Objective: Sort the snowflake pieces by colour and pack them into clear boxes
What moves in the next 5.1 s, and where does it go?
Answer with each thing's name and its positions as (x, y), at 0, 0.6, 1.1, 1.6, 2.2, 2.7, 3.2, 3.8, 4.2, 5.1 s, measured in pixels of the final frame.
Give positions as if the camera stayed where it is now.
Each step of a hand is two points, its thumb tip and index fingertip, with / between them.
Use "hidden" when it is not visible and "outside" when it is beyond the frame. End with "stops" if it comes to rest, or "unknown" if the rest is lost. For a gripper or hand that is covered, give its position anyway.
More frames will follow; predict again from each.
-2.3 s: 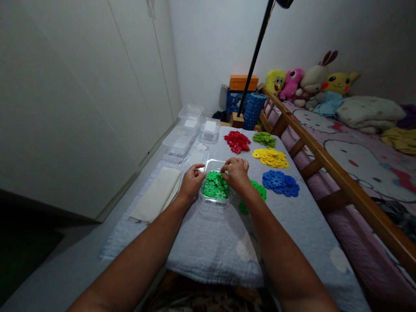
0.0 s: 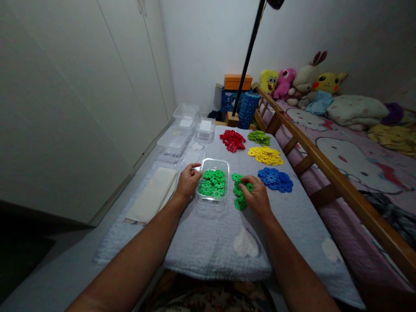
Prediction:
green snowflake piece: (238, 185) (206, 176) hidden hidden hidden hidden hidden hidden hidden hidden
green snowflake piece: hidden hidden (249, 195) (249, 194) (234, 180) (214, 188) hidden hidden hidden hidden
green snowflake piece: hidden hidden hidden hidden hidden hidden hidden (239, 190) (219, 175) (219, 172)
right hand: (241, 184)/(238, 184) (210, 179)/(208, 179) (246, 176)/(242, 175) (249, 198)/(250, 192) (235, 179)/(237, 180) (216, 189)/(214, 190) (242, 190)/(238, 185) (241, 189)/(241, 190) (223, 178)/(222, 177) (223, 167)/(220, 167)

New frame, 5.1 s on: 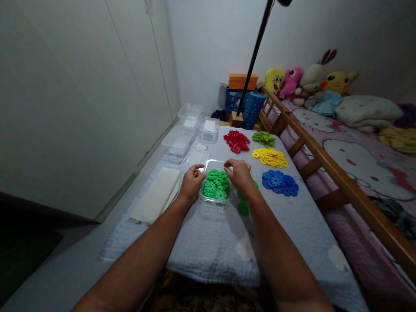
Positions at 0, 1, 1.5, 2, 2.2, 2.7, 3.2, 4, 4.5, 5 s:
green snowflake piece: hidden (250, 188) (233, 180) (218, 190) hidden hidden hidden hidden hidden hidden
green snowflake piece: hidden hidden hidden hidden hidden (253, 186) (253, 187) (218, 189) hidden hidden
right hand: (227, 169)/(224, 168) (252, 190)/(254, 189) (235, 179)/(233, 181) (219, 188)/(217, 189) (224, 184)/(221, 184) (259, 186)/(252, 179) (257, 188)/(255, 187) (221, 187)/(217, 187) (248, 179)/(243, 177) (250, 185)/(249, 182)

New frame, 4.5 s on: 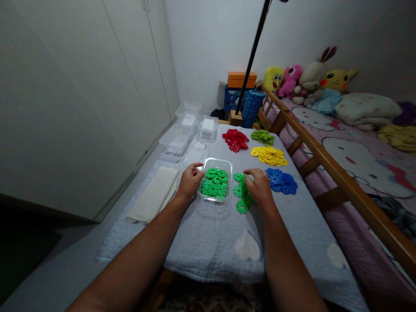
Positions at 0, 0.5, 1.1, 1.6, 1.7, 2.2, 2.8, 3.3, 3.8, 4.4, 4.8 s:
green snowflake piece: hidden (248, 183) (222, 183) (215, 189) hidden hidden hidden hidden hidden hidden hidden
green snowflake piece: hidden hidden hidden hidden hidden (246, 180) (243, 176) (219, 191) hidden hidden hidden
green snowflake piece: hidden hidden hidden hidden hidden hidden hidden hidden (238, 193) (238, 194) (239, 182)
right hand: (247, 177)/(241, 175) (249, 183)/(248, 180) (226, 181)/(225, 181) (218, 187)/(213, 187) (222, 184)/(218, 183) (248, 181)/(247, 176) (246, 175)/(245, 176) (222, 188)/(220, 190) (244, 176)/(241, 176) (241, 194)/(240, 192) (241, 180)/(245, 182)

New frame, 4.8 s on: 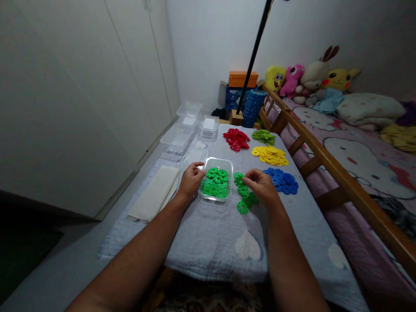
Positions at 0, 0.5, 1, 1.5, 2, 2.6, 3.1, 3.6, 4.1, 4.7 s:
green snowflake piece: (239, 181) (221, 184) hidden hidden hidden hidden hidden hidden hidden hidden
green snowflake piece: hidden hidden (243, 190) (243, 189) (242, 189) (224, 180) (219, 181) hidden hidden hidden
green snowflake piece: (239, 175) (239, 175) (239, 175) (239, 175) (239, 175) (239, 175) (239, 175) (239, 175) (238, 176) (225, 177)
right hand: (242, 180)/(246, 181) (223, 181)/(222, 182) (244, 179)/(242, 179) (244, 193)/(242, 187) (245, 189)/(244, 188) (229, 180)/(228, 182) (225, 181)/(221, 180) (248, 180)/(246, 174) (239, 179)/(240, 174) (231, 176)/(230, 176)

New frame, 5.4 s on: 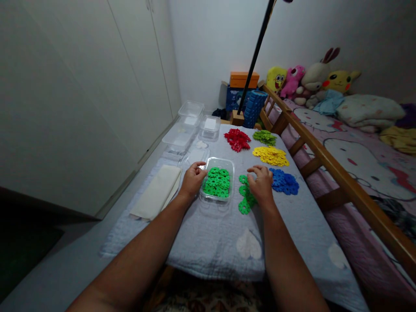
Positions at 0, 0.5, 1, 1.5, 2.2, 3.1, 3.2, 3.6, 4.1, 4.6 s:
green snowflake piece: (243, 179) (243, 179) (234, 172) (222, 178) hidden hidden hidden hidden hidden hidden
green snowflake piece: hidden hidden (251, 182) (250, 182) (249, 182) (223, 175) (221, 176) hidden hidden hidden
right hand: (249, 175)/(246, 171) (244, 180)/(244, 176) (240, 173)/(238, 175) (228, 179)/(225, 179) (251, 183)/(251, 180) (227, 177)/(224, 178) (226, 178)/(222, 179) (230, 178)/(226, 175) (246, 185)/(245, 183) (245, 188)/(247, 188)

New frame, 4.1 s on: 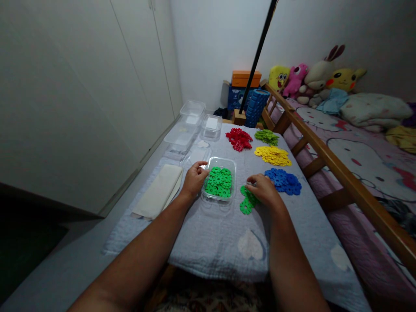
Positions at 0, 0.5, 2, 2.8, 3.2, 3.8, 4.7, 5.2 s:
green snowflake piece: (253, 198) (253, 198) (256, 197) (235, 174) (223, 175) hidden hidden hidden
green snowflake piece: hidden hidden (249, 203) (249, 203) (249, 203) (249, 203) (251, 196) (227, 173)
right hand: (247, 185)/(247, 183) (246, 188)/(248, 188) (258, 195)/(255, 191) (242, 176)/(240, 178) (227, 173)/(224, 174) (252, 197)/(249, 192) (252, 193)/(255, 193) (231, 172)/(231, 173)

